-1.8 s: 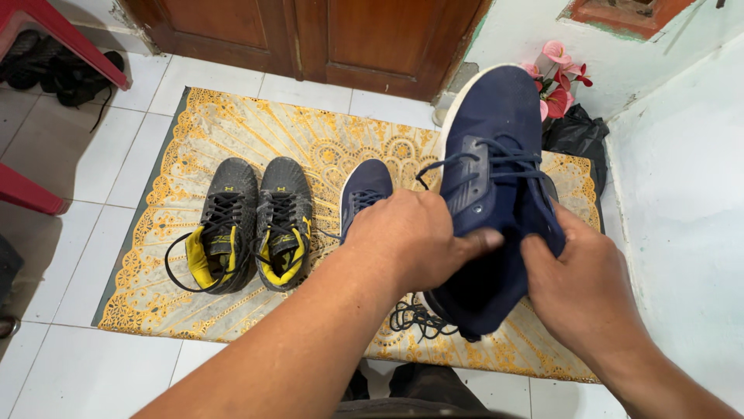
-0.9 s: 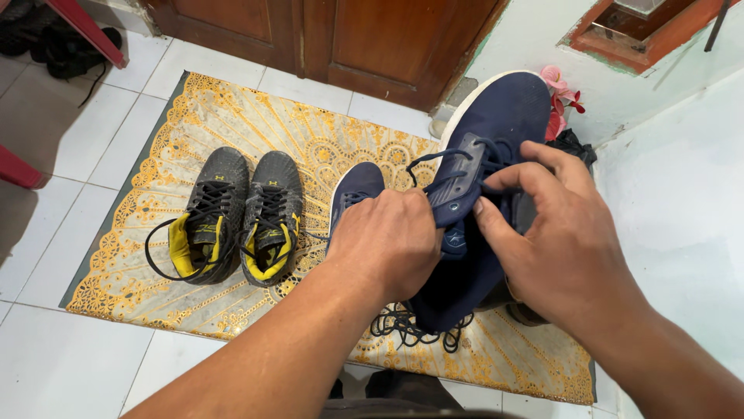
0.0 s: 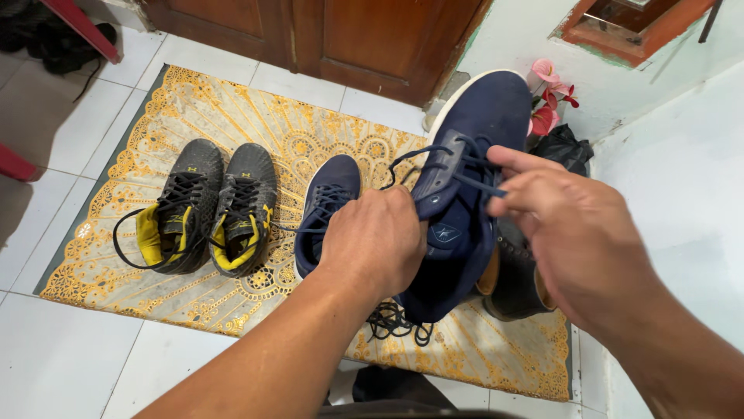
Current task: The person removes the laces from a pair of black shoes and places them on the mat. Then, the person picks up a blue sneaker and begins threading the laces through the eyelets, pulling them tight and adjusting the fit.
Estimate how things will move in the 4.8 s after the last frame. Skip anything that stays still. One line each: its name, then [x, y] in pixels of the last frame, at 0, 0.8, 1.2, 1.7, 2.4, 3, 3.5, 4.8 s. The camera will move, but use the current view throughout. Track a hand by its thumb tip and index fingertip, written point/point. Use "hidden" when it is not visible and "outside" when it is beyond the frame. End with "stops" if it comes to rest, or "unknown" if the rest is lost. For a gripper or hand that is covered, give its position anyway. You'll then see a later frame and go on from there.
navy blue sneaker: [467, 196] [493, 198] [498, 200] [517, 215] [529, 224] [523, 214] [530, 222] [527, 216]
navy blue shoelace: [474, 177] [489, 178] [508, 196] [520, 200] [527, 197] [552, 208] [523, 196] [537, 190]
left hand: [416, 221]/[397, 225] [434, 229]/[420, 224] [446, 232]/[429, 231] [461, 246]/[450, 240] [481, 252]/[463, 253] [470, 247]/[459, 239] [473, 247]/[465, 242] [476, 246]/[463, 242]
right hand: [523, 187]/[498, 201] [510, 204]/[503, 206] [575, 157]/[560, 184] [552, 218]/[539, 211] [542, 234]/[540, 230] [638, 219]/[644, 239] [531, 220]/[548, 206] [534, 227]/[564, 231]

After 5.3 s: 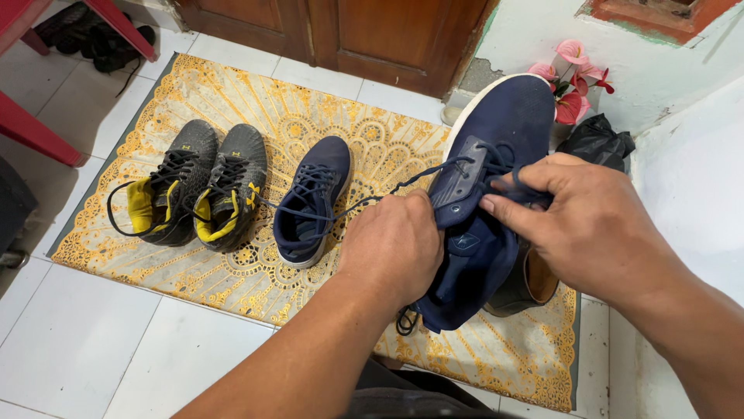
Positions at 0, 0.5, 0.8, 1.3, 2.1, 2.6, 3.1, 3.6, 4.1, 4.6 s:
navy blue sneaker: [486, 196] [497, 208] [506, 217] [498, 220] [470, 206] [455, 189] [437, 197] [416, 164] [411, 177] [406, 158]
navy blue shoelace: [500, 172] [512, 181] [518, 198] [510, 194] [497, 180] [489, 173] [480, 179] [457, 157] [443, 156] [420, 122]
left hand: [429, 225]/[418, 225] [437, 235]/[427, 231] [437, 234]/[434, 229] [430, 239]/[424, 236] [412, 231]/[402, 228] [403, 218]/[394, 221] [393, 218]/[384, 223] [372, 194]/[368, 199] [362, 197]/[356, 204] [357, 183]/[349, 191]
right hand: [495, 219]/[488, 199] [508, 207]/[525, 227] [495, 215]/[506, 239] [495, 212]/[515, 246] [510, 190]/[510, 200] [536, 209]/[525, 220] [551, 191]/[514, 179] [533, 235]/[519, 248] [498, 240]/[485, 243] [456, 184]/[484, 246]

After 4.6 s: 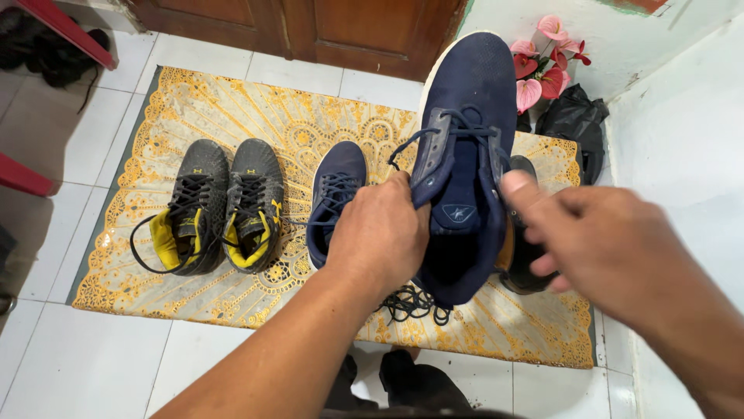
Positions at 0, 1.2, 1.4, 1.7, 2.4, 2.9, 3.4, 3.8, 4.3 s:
navy blue sneaker: [465, 169] [432, 169] [433, 173] [437, 185] [419, 202] [428, 193] [425, 202] [431, 197] [425, 214]
navy blue shoelace: [471, 130] [432, 130] [430, 132] [439, 138] [441, 164] [430, 163] [430, 162] [437, 164] [443, 168]
left hand: [420, 198]/[405, 204] [414, 157]/[406, 122] [415, 150]/[413, 132] [428, 142]/[427, 147] [425, 158]/[397, 185] [427, 176]/[425, 158] [425, 174]/[409, 176] [435, 175]/[429, 178] [448, 176]/[420, 191]
right hand: [522, 191]/[542, 241] [459, 204]/[486, 157] [458, 207]/[488, 157] [474, 223]/[497, 160] [453, 236]/[473, 178] [456, 218]/[479, 173] [459, 227]/[471, 190] [463, 227]/[485, 175] [458, 223]/[476, 183]

